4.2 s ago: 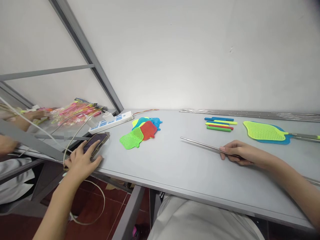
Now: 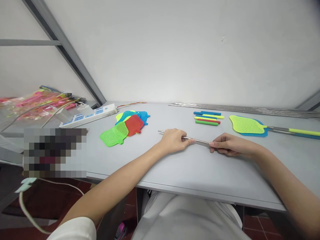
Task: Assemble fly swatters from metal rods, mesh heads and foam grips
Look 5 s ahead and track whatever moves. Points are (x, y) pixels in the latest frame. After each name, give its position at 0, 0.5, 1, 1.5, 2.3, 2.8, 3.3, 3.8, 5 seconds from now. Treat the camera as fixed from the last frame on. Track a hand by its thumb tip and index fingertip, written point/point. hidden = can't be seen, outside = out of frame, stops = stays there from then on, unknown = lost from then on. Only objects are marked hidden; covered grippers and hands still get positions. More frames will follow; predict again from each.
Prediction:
thin metal rods: (213, 144) (212, 143) (215, 143) (217, 144) (217, 145) (217, 144) (219, 144) (224, 141) (226, 143)
left hand: (196, 140)/(183, 144) (194, 139)/(179, 140) (192, 138)/(176, 143) (196, 139)/(180, 146) (194, 139)/(183, 144) (195, 138)/(182, 144) (190, 134)/(183, 141) (184, 132)/(181, 136) (186, 137)/(179, 143)
right hand: (212, 144)/(213, 153) (213, 144)/(213, 152) (214, 144)/(214, 153) (215, 144)/(217, 152) (215, 145)/(216, 152) (215, 144)/(214, 152) (217, 143)/(216, 152) (225, 142)/(228, 148) (225, 144)/(226, 149)

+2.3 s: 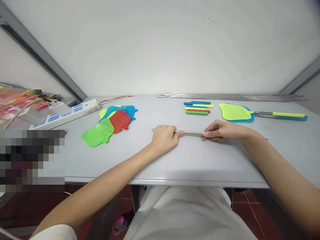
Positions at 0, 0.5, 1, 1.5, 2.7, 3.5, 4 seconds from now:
thin metal rods: (207, 135) (206, 134) (208, 134) (213, 130) (215, 132) (213, 132) (212, 132)
left hand: (184, 131)/(174, 137) (185, 130)/(172, 137) (179, 127)/(173, 135) (173, 124)/(170, 129) (176, 130)/(169, 137) stops
right hand: (205, 135)/(206, 142) (204, 135)/(204, 142) (207, 133)/(206, 142) (215, 131)/(217, 137) (215, 133)/(215, 138) (212, 134)/(226, 137) (208, 135)/(219, 138)

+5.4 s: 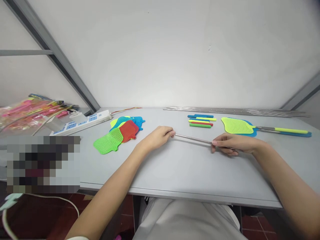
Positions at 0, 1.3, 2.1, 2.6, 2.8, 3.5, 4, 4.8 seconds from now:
thin metal rods: (214, 143) (225, 150) (228, 151) (228, 152) (226, 152) (223, 150) stops
left hand: (174, 132)/(173, 139) (185, 149)/(180, 152) (182, 152)/(184, 154) (182, 153)/(185, 155) (186, 150)/(182, 154) (189, 146)/(182, 152) (188, 147)/(182, 151) (187, 148)/(181, 154)
right hand: (215, 143)/(214, 153) (215, 149)/(219, 158) (215, 151)/(220, 160) (213, 151)/(218, 161) (212, 149)/(215, 159) (210, 147)/(211, 155) (212, 147)/(211, 156) (212, 147)/(214, 158)

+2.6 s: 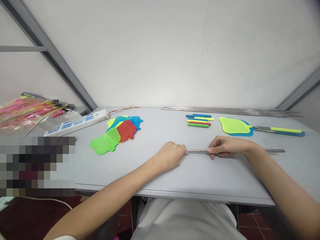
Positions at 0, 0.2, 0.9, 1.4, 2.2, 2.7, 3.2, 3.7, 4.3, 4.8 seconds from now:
thin metal rods: (225, 151) (224, 151) (220, 149) (220, 149) (219, 149) (223, 152) stops
left hand: (180, 153)/(183, 155) (184, 150)/(180, 154) (187, 146)/(180, 152) (186, 147)/(180, 151) (185, 148)/(179, 154) (187, 152)/(180, 156) (187, 153)/(181, 158) (187, 153)/(181, 158) (185, 150)/(180, 154) (186, 148)/(180, 153)
right hand: (210, 151)/(215, 160) (209, 149)/(212, 159) (208, 146)/(209, 155) (209, 147)/(208, 156) (209, 147)/(211, 158) (209, 150)/(214, 160) (207, 151)/(213, 160) (204, 151)/(211, 161) (203, 148)/(207, 160) (204, 147)/(206, 159)

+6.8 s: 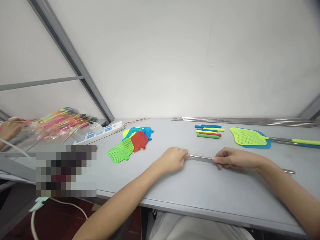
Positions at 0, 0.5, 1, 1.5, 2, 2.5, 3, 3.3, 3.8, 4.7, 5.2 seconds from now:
left hand: (188, 156)/(184, 161) (188, 151)/(183, 158) (190, 158)/(185, 161) (189, 158)/(186, 161) (189, 159)/(187, 162) (192, 160)/(187, 163) (196, 157)/(190, 163) (194, 154)/(190, 158) (197, 163)/(192, 166) (197, 164)/(192, 169) (198, 160)/(192, 166)
right hand: (216, 160)/(222, 170) (216, 158)/(220, 169) (217, 161)/(222, 171) (215, 162)/(222, 169) (212, 163)/(219, 170) (211, 163)/(218, 171) (217, 161)/(220, 170) (218, 157)/(222, 169) (219, 162)/(227, 173) (211, 164)/(219, 175) (215, 161)/(220, 174)

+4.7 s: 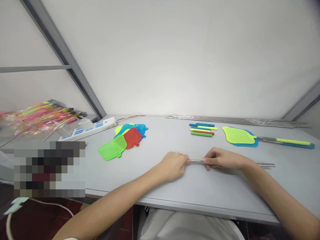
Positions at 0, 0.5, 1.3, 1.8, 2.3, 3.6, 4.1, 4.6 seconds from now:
thin metal rods: (222, 163) (222, 162) (222, 161) (222, 160) (221, 161) (213, 143) (206, 128) (219, 128)
left hand: (189, 162)/(184, 166) (191, 157)/(185, 163) (191, 156)/(185, 165) (191, 155)/(186, 165) (193, 156)/(187, 163) (163, 116)/(171, 118) (206, 73)/(207, 90) (238, 80)/(232, 97)
right hand: (203, 162)/(210, 172) (207, 158)/(211, 171) (211, 158)/(215, 170) (208, 159)/(214, 170) (208, 158)/(210, 168) (221, 150)/(221, 157) (198, 146)/(209, 158) (203, 143)/(210, 158)

